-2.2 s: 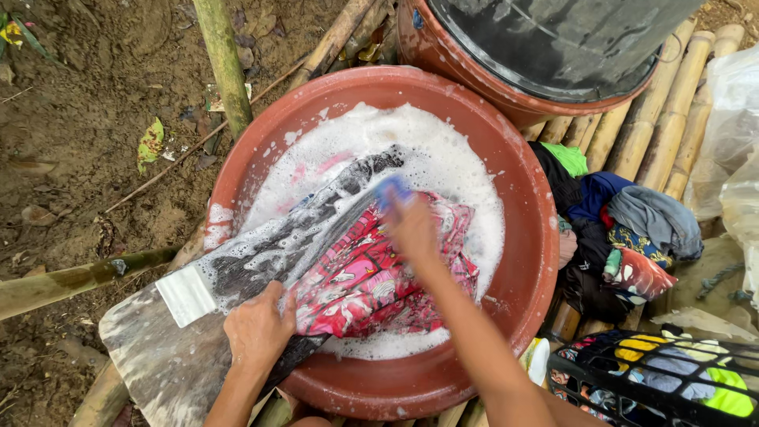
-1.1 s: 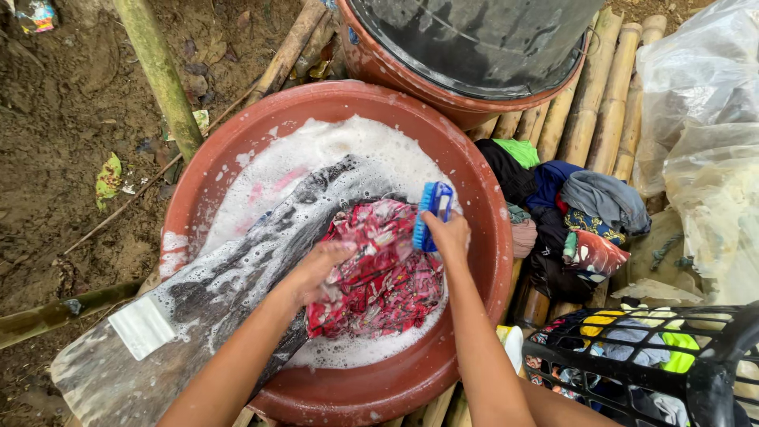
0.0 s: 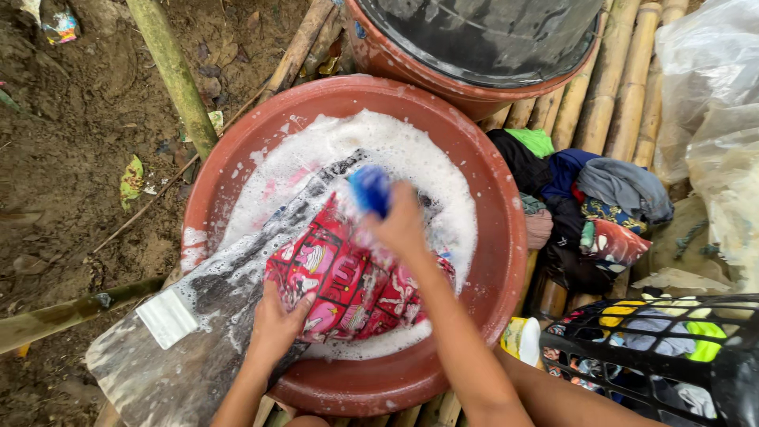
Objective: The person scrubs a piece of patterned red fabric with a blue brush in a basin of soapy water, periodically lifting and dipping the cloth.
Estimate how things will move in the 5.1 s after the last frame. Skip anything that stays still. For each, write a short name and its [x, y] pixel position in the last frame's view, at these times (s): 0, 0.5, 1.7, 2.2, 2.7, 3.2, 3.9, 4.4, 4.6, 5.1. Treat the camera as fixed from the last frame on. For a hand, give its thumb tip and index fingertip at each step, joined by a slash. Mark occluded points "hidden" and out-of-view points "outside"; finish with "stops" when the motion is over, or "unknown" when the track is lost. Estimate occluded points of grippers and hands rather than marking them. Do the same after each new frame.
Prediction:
red patterned fabric: [344, 282] [338, 272] [341, 270] [350, 272] [366, 287] [357, 282] [246, 166] [300, 209] [300, 216] [298, 216]
blue scrub brush: [371, 192] [333, 242] [382, 167] [410, 180] [442, 263] [464, 247] [348, 81] [300, 279] [407, 201] [421, 189]
left hand: [311, 295]/[287, 282] [301, 313]/[279, 300] [297, 318]/[263, 300] [298, 315]/[271, 300] [315, 281]/[331, 274] [303, 255]/[320, 254] [126, 180]/[135, 187] [293, 313]/[281, 315] [286, 320]/[274, 319] [291, 319]/[274, 321]
right hand: [371, 215]/[390, 197] [338, 268]/[327, 241] [359, 181]/[367, 163] [399, 193]/[405, 169] [426, 261]/[430, 256] [466, 246]/[462, 223] [334, 96]/[338, 48] [309, 315]/[303, 280] [399, 212]/[404, 196] [399, 198]/[406, 180]

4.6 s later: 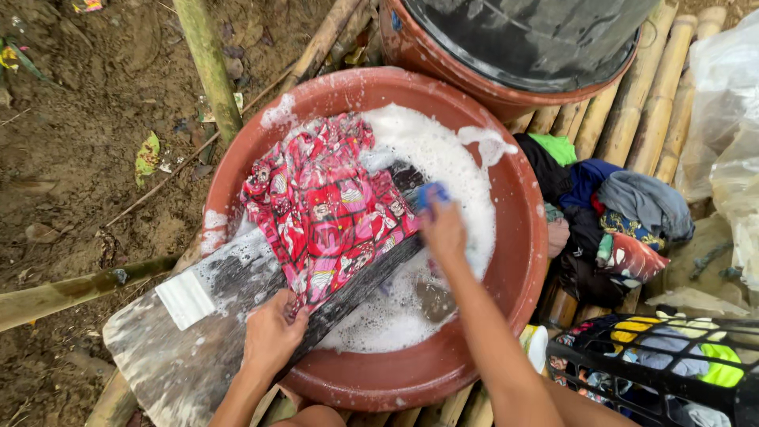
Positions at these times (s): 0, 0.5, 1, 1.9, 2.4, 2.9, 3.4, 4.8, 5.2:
red patterned fabric: [326, 208] [323, 208] [328, 209] [325, 223] [324, 222] [329, 214] [346, 96] [343, 211] [344, 208]
blue scrub brush: [432, 200] [445, 189] [437, 195] [432, 189] [397, 178] [406, 191] [542, 36] [431, 167] [412, 177]
left hand: [305, 309]/[294, 307] [311, 309]/[293, 309] [315, 310]/[303, 306] [295, 322]/[284, 315] [295, 321]/[283, 318] [295, 300]/[290, 300] [242, 54]/[251, 45] [275, 323]/[251, 292] [275, 329]/[254, 300]
right hand: [422, 211]/[428, 195] [423, 197]/[431, 180] [425, 190]/[445, 168] [408, 203]/[414, 178] [384, 186]/[390, 166] [402, 189]/[418, 159] [548, 21]/[540, 18] [402, 192]/[408, 176] [404, 196]/[405, 175]

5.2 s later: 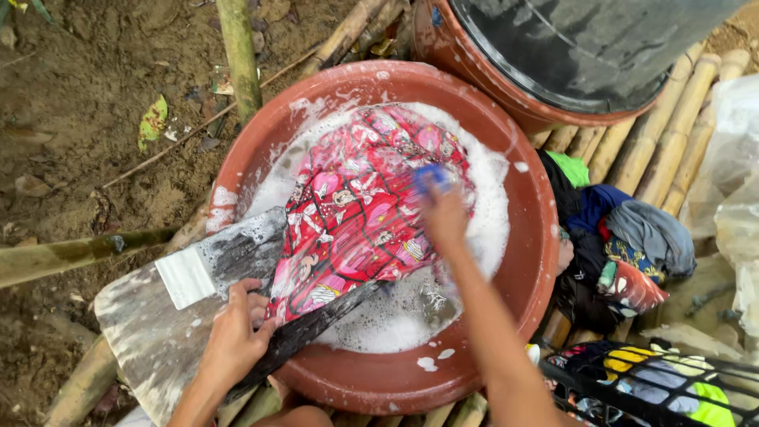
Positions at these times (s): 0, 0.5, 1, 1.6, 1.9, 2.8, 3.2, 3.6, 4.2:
red patterned fabric: [362, 208] [376, 209] [391, 226] [376, 228] [384, 232] [387, 268] [377, 269] [401, 249] [403, 265]
blue scrub brush: [432, 184] [478, 208] [326, 267] [318, 219] [341, 198] [489, 287] [390, 221] [358, 243] [451, 180]
left hand: [276, 323]/[257, 290] [294, 282]/[294, 283] [265, 309]/[251, 294] [261, 327]/[240, 298] [262, 325]/[243, 301] [298, 293]/[295, 291] [293, 311]/[287, 303] [292, 314]/[289, 307] [388, 254]/[374, 239]
right hand: [420, 201]/[424, 180] [465, 221]/[487, 212] [328, 298]/[318, 272] [327, 247]/[326, 225] [350, 206]/[358, 195] [479, 278]/[501, 265] [390, 241]/[383, 228] [353, 274]/[342, 258] [448, 179]/[459, 181]

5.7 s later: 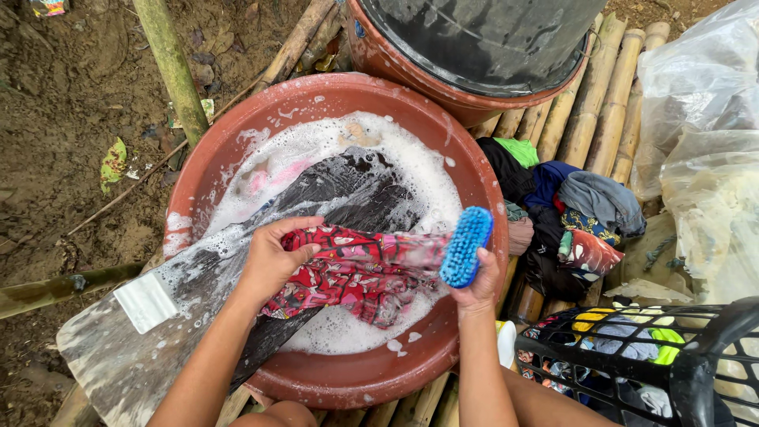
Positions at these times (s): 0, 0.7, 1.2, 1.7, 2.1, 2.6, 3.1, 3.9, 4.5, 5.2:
red patterned fabric: [356, 270] [346, 269] [370, 246] [365, 251] [361, 244] [358, 241] [354, 268] [319, 238] [242, 157] [287, 207]
blue scrub brush: [466, 247] [357, 188] [317, 244] [295, 277] [302, 238] [298, 277] [348, 189] [436, 218] [353, 75] [331, 243]
left hand: [318, 249]/[320, 223] [285, 269]/[277, 277] [277, 282]/[263, 287] [277, 285]/[264, 290] [277, 285]/[265, 291] [277, 286]/[264, 293] [296, 282]/[291, 270] [255, 213]/[261, 196] [151, 163]/[149, 148] [277, 297]/[269, 295]
right hand: [480, 250]/[460, 226] [354, 208]/[364, 192] [329, 275]/[313, 248] [311, 287]/[300, 266] [308, 261]/[299, 242] [313, 288]/[300, 257] [344, 197]/[363, 166] [445, 208]/[433, 192] [333, 78]/[342, 57] [343, 252]/[340, 231]

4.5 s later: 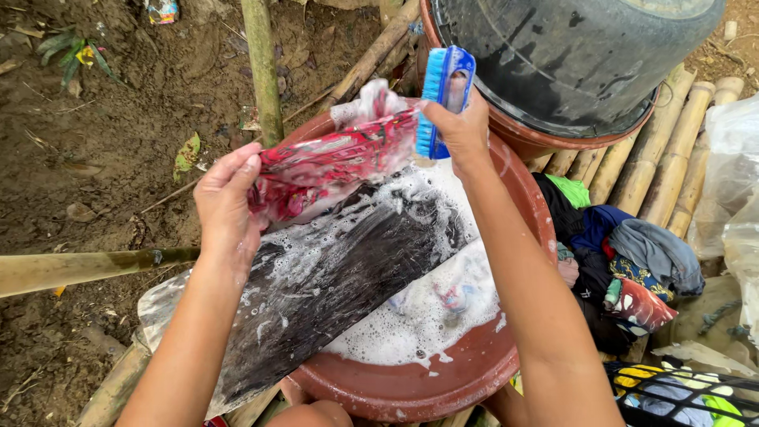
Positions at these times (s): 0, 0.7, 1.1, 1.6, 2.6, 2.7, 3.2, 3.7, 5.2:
red patterned fabric: [332, 164] [351, 213] [356, 209] [354, 215] [355, 224] [355, 226] [347, 221] [351, 221] [288, 191]
blue scrub brush: [445, 102] [383, 254] [388, 244] [414, 239] [445, 216] [459, 209] [408, 201] [376, 238] [458, 106]
left hand: [256, 158]/[257, 144] [330, 298]/[323, 294] [333, 299]/[324, 296] [346, 284]/[337, 283] [325, 309]/[319, 303] [326, 308]/[321, 302] [326, 310]/[319, 303] [327, 311]/[318, 307] [180, 197]/[218, 193]
right hand: [426, 103]/[437, 84] [393, 265]/[394, 244] [386, 266]/[396, 262] [411, 253]/[427, 229] [426, 235]/[432, 218] [431, 228]/[435, 213] [395, 227]/[399, 206] [384, 250]/[407, 221] [459, 104]/[455, 102]

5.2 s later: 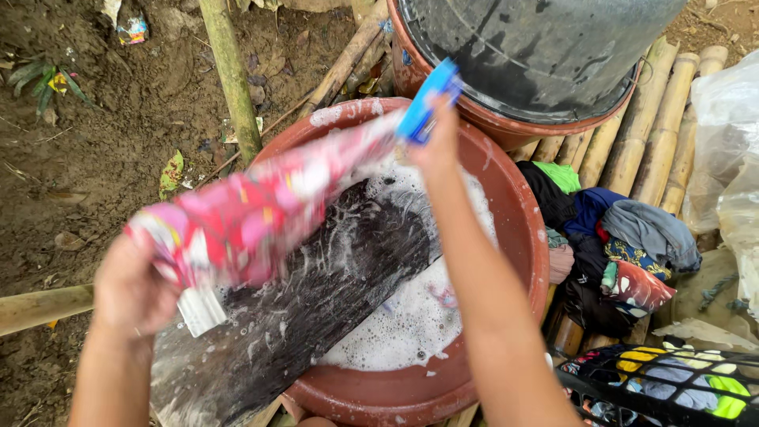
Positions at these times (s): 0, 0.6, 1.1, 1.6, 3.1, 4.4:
red patterned fabric: [261, 208] [348, 233] [358, 226] [365, 227] [349, 245] [363, 242]
blue scrub brush: [429, 102] [398, 228] [350, 266] [309, 283] [388, 184] [304, 311]
left hand: [143, 228]/[186, 218] [295, 304]/[289, 301] [283, 317]/[280, 313] [278, 318]/[276, 309] [282, 341]/[263, 333] [281, 339]/[264, 337]
right hand: [429, 101]/[427, 98] [400, 258]/[401, 236] [354, 301]/[347, 282] [316, 314]/[314, 298] [368, 211]/[372, 189] [318, 331]/[292, 319]

